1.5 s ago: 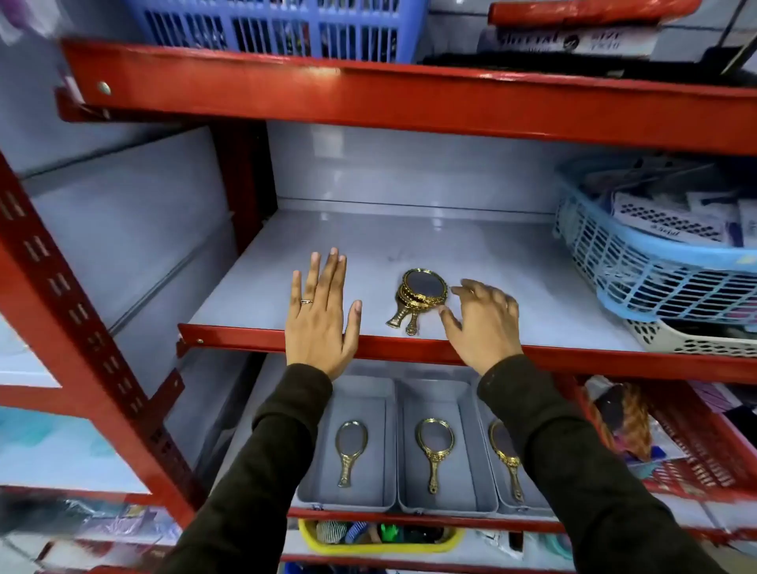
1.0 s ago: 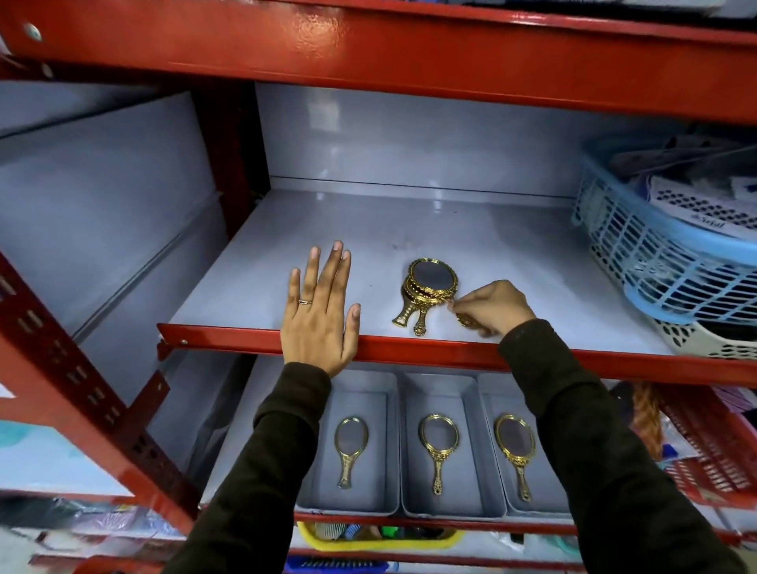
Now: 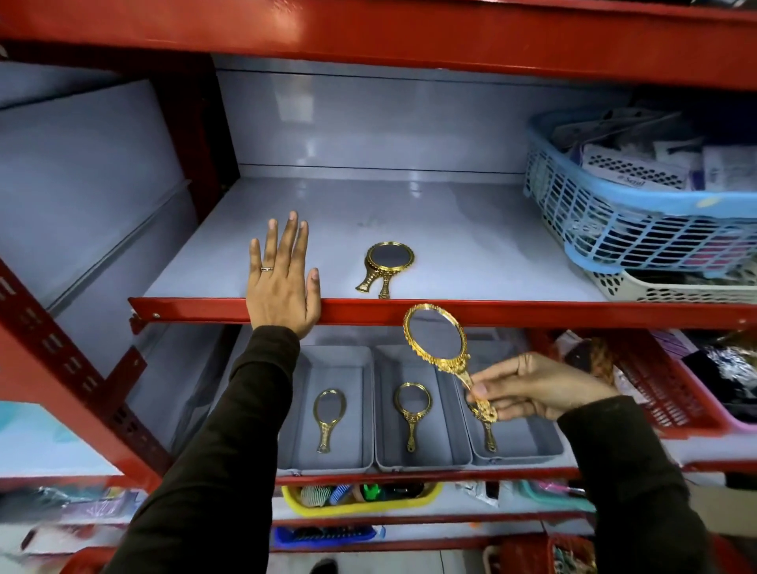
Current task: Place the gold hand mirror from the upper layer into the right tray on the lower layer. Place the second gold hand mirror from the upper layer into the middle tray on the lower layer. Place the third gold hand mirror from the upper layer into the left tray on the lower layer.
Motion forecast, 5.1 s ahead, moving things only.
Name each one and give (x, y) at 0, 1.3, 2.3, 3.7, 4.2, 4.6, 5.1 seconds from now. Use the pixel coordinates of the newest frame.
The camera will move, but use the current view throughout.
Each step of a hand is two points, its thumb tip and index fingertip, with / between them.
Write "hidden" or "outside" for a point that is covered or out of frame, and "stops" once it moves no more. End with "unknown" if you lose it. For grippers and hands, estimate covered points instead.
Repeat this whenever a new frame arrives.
large ornate gold hand mirror: (441, 347) (486, 397) hidden (479, 394) stops
round gold hand mirror: (389, 260) (389, 260) (384, 255) (414, 399) stops
small gold hand mirror: (373, 275) (373, 275) (373, 275) (373, 275) (373, 275) (372, 260) (373, 257)
right hand: (484, 398)/(466, 390) (498, 405)/(497, 400) (383, 278)/(398, 270) (416, 424)/(419, 424) (405, 396)/(404, 393) (364, 259)/(381, 270) (365, 273)/(387, 269)

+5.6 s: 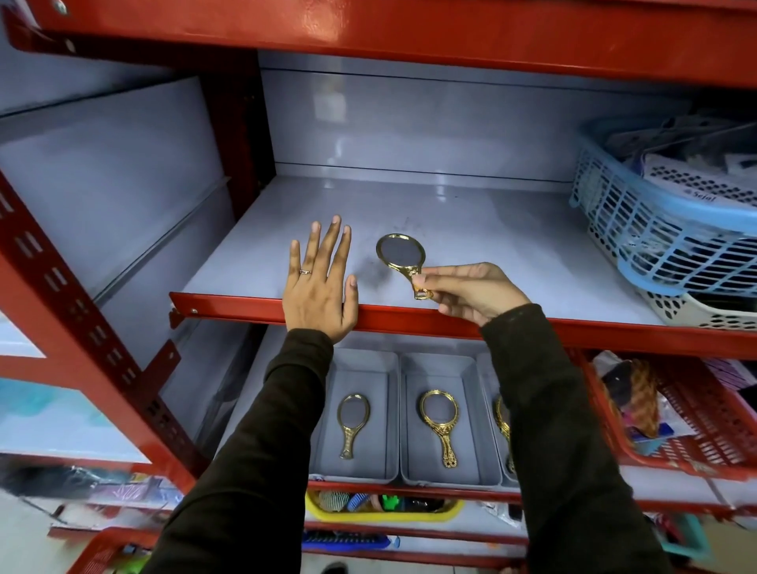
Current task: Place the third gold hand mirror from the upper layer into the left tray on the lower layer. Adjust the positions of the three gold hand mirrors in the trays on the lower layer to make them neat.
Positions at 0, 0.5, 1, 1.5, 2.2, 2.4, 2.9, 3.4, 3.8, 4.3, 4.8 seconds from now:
large ornate gold hand mirror: (503, 414) (503, 414) (503, 414) (503, 414) (503, 414) (503, 414) (534, 413) (521, 415) stops
small gold hand mirror: (403, 257) (383, 393) (355, 409) (356, 414) stops
left hand: (350, 274)/(339, 228) (348, 271)/(338, 226) (349, 272)/(337, 225) (350, 271)/(341, 226) (407, 372)/(397, 320) (447, 406)/(442, 361) (530, 395)/(530, 410) (535, 395)/(539, 418) (532, 396)/(540, 419) (521, 395)/(508, 427) (524, 391)/(524, 415)
right hand: (418, 287)/(418, 282) (406, 430)/(401, 416) (359, 433)/(359, 430) (365, 432)/(367, 428) (456, 401)/(443, 406) (499, 408)/(483, 414) (560, 408)/(548, 431) (541, 423)/(529, 443) (534, 419)/(522, 438) (534, 423)/(521, 437) (543, 411)/(531, 429)

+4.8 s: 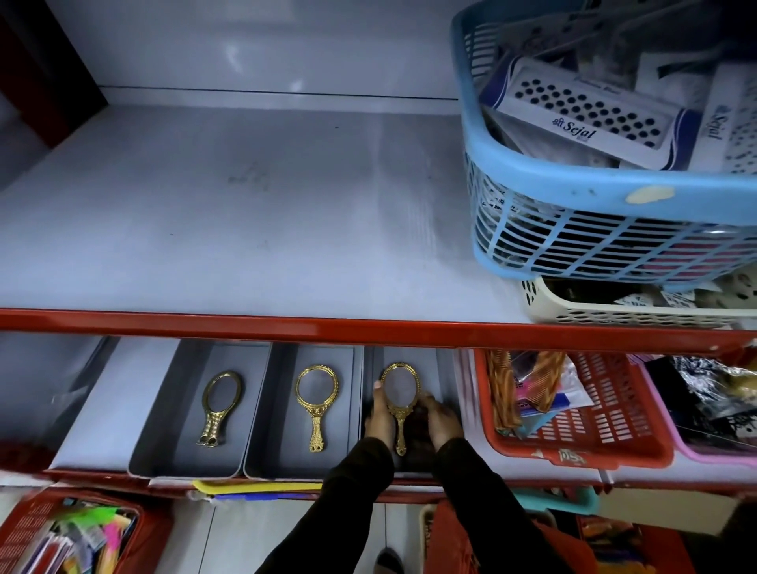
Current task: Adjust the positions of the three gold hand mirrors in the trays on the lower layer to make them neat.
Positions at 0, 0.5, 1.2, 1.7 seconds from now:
round gold hand mirror: (316, 395) (313, 393) (307, 393) (292, 392)
left hand: (380, 381)/(392, 400) (272, 369)/(295, 382) (254, 377)/(300, 402) (157, 371)/(201, 379)
right hand: (422, 391)/(410, 409) (340, 363)/(326, 378) (325, 395)/(322, 400) (262, 369)/(251, 382)

